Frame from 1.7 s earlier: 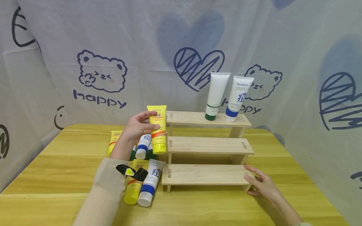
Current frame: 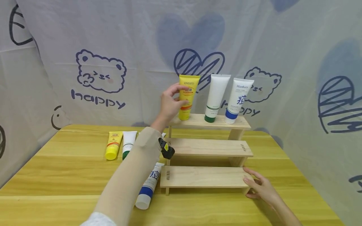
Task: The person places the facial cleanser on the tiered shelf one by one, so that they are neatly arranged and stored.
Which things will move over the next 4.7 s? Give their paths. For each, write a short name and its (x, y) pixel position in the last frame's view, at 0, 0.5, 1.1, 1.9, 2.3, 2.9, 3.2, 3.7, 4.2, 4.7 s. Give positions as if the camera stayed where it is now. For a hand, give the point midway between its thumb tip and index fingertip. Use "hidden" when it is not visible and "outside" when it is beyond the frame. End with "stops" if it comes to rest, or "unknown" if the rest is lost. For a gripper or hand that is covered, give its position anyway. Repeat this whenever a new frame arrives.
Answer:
left hand: (186, 95) (186, 97) (177, 98) (164, 116) (160, 126) (150, 144) (145, 150) (137, 158) (139, 165) (139, 166)

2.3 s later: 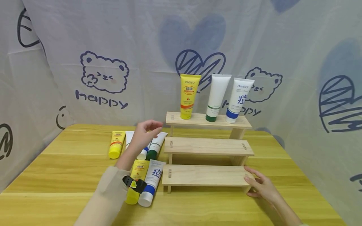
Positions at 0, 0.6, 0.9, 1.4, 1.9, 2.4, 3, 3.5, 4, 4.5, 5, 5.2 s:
yellow facial cleanser tube: (137, 178) (137, 178) (137, 178) (137, 178) (137, 178) (137, 181) (136, 183) (136, 183) (133, 180) (136, 168) (144, 160) (152, 156)
left hand: (162, 125) (153, 143) (147, 149) (140, 157) (141, 163) (142, 164) (143, 166) (143, 166) (141, 162) (141, 151) (149, 144) (155, 141)

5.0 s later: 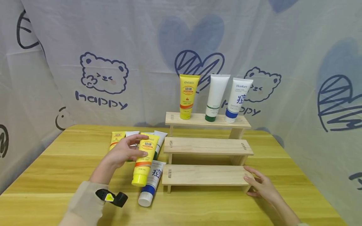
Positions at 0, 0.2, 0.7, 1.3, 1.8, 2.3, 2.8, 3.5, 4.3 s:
yellow facial cleanser tube: (144, 160) (151, 156) (169, 151) (192, 146) (209, 135) (223, 127) (228, 128) (228, 128) (239, 129)
left hand: (149, 144) (154, 141) (170, 137) (191, 131) (206, 122) (220, 117) (228, 121) (222, 131) (231, 134)

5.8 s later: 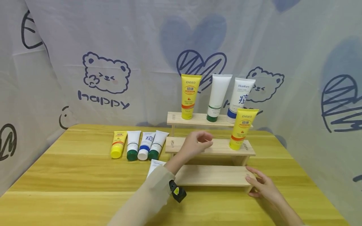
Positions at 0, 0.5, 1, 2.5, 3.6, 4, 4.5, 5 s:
white cleanser tube with blue band: (154, 167) (154, 167) (154, 167) (153, 182) (151, 183) (149, 183) (145, 180) (145, 174)
left hand: (210, 139) (201, 144) (185, 148) (152, 168) (157, 171) (155, 173) (154, 161) (153, 155)

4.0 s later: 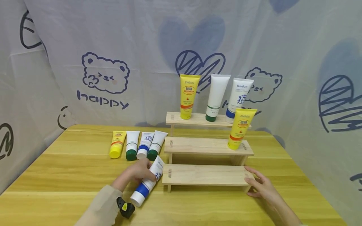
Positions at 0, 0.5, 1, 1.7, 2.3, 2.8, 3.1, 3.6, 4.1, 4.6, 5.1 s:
white cleanser tube with blue band: (148, 181) (145, 179) (144, 173) (151, 158) (168, 145) (187, 135) (198, 130) (210, 126) (212, 127) stops
left hand: (154, 173) (152, 161) (152, 155) (156, 143) (171, 130) (189, 123) (198, 120) (210, 117) (213, 118) (215, 119) (217, 121)

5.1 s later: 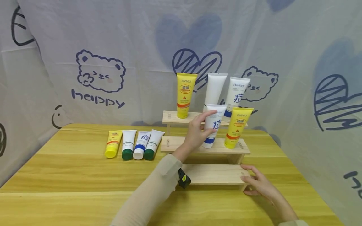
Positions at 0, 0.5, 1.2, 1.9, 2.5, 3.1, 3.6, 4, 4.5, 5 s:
left hand: (213, 120) (213, 122) (193, 127) (169, 131) (146, 131) (125, 133) (117, 133) (117, 136) (117, 138) (118, 140)

